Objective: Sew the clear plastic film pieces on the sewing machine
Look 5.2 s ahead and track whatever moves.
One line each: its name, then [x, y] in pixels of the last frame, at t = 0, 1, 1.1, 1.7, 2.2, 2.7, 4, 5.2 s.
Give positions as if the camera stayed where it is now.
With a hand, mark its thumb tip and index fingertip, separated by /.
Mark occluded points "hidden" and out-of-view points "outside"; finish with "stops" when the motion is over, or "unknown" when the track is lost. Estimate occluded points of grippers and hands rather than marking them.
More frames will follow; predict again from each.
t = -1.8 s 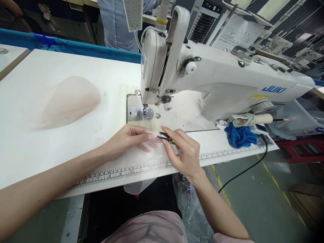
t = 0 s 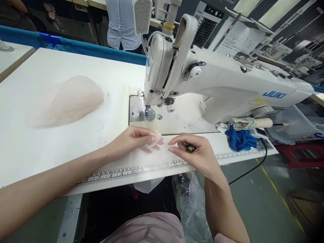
green thread snips: [188, 147] [181, 144] [186, 141] [171, 140] [167, 141] [168, 141] [165, 142] [199, 140]
translucent film piece: [151, 146] [157, 145] [156, 145] [154, 145] [154, 147] [154, 147] [153, 147] [124, 124]
left hand: [160, 138]/[164, 139] [161, 140]/[166, 138] [161, 140]/[165, 138] [160, 140]/[165, 137] [159, 140]/[164, 138] [159, 141]/[165, 139] [160, 139]/[164, 143] [125, 94]/[135, 92]
right hand: [169, 147]/[169, 145] [168, 139]/[164, 139] [171, 136]/[170, 138] [168, 142]/[167, 132] [166, 143]/[163, 134] [167, 143]/[164, 134] [165, 143]/[163, 135] [193, 141]/[192, 128]

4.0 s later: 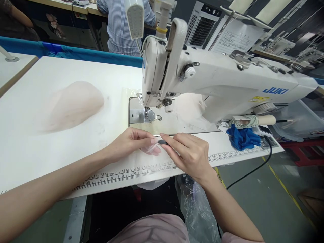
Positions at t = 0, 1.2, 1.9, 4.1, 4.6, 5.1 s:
green thread snips: [164, 142] [199, 140] [209, 159] hidden [125, 163] [110, 167]
translucent film piece: [152, 148] [122, 126] [60, 128] [95, 195] [88, 197] [86, 199]
left hand: [159, 140]/[163, 144] [123, 97]/[133, 94] [23, 43]/[32, 26] [101, 164]/[107, 163] [98, 163]/[103, 164] [96, 165]/[100, 170]
right hand: [164, 144]/[162, 135] [194, 141]/[192, 128] [98, 120]/[99, 104] unknown

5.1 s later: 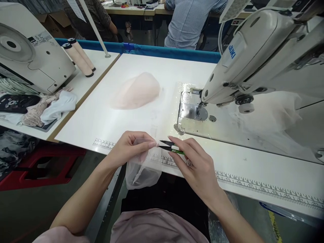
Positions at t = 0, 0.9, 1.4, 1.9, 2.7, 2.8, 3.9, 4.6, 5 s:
green thread snips: [174, 148] [172, 148] [178, 147] [172, 149] [168, 147] [167, 147] [263, 146] [284, 158] [284, 158]
translucent film piece: [144, 166] [145, 165] [144, 165] [145, 166] [148, 165] [148, 165] [143, 157] [155, 171] [154, 170]
left hand: [154, 143]/[155, 148] [156, 143]/[155, 148] [156, 143]/[157, 147] [156, 142]/[156, 147] [157, 140]/[157, 150] [157, 140]/[157, 151] [153, 124]/[159, 127] unknown
right hand: [173, 152]/[169, 137] [173, 152]/[169, 138] [174, 151]/[170, 136] [173, 154]/[168, 141] [173, 153]/[168, 142] [173, 153]/[168, 143] [244, 145]/[242, 131] [160, 157]/[151, 154] [168, 152]/[151, 145]

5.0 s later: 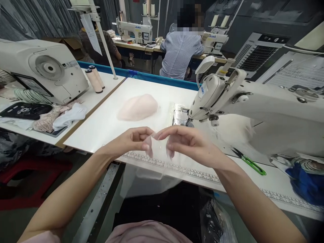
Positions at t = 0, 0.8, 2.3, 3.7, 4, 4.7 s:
translucent film piece: [158, 161] [143, 101] [144, 108] [139, 108] stops
left hand: [152, 148]/[157, 142] [138, 83]/[141, 86] [135, 99]/[139, 99] unknown
right hand: [168, 145]/[159, 141] [157, 99]/[154, 81] [160, 109]/[154, 98] [274, 180]/[271, 166] [242, 144]/[230, 134] [256, 139]/[245, 139]

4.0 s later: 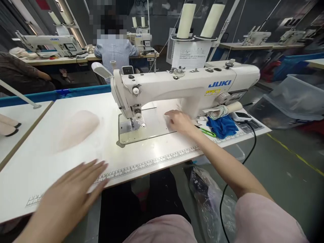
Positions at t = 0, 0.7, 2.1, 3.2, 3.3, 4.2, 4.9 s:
translucent film piece: [170, 122] [173, 120] [126, 151] [128, 143] [128, 142] [126, 142] [129, 148]
left hand: [104, 186]/[105, 166] [173, 127]/[168, 117] [131, 137]/[127, 140] [127, 135]/[129, 135] [126, 134]/[129, 134] [127, 133]/[124, 138] [128, 137]/[131, 137]
right hand: [173, 121]/[165, 116] [176, 113]/[173, 115] [131, 137]/[133, 138] [133, 133]/[130, 131] [133, 134]/[130, 131] [131, 134]/[129, 134] unknown

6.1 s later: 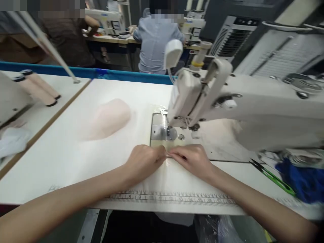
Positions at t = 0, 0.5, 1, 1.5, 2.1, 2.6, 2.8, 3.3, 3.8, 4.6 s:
translucent film piece: [167, 167] [173, 164] [175, 160] [173, 157] [173, 151] [172, 151] [172, 151] [173, 149] [174, 153] [174, 154]
left hand: [163, 155]/[163, 153] [165, 160]/[170, 156] [162, 154]/[171, 148] [163, 151]/[171, 146] [164, 148]/[172, 143] [165, 148]/[173, 143] [165, 148]/[172, 142] [165, 153]/[170, 145] [161, 155]/[162, 156] [171, 155]/[165, 157]
right hand: [172, 151]/[169, 153] [170, 144]/[168, 146] [185, 142]/[185, 138] [176, 148]/[173, 140] [178, 145]/[176, 137] [178, 144]/[176, 137] [178, 143]/[176, 136] [180, 149]/[177, 144] [184, 156]/[183, 157] [180, 154]/[177, 154]

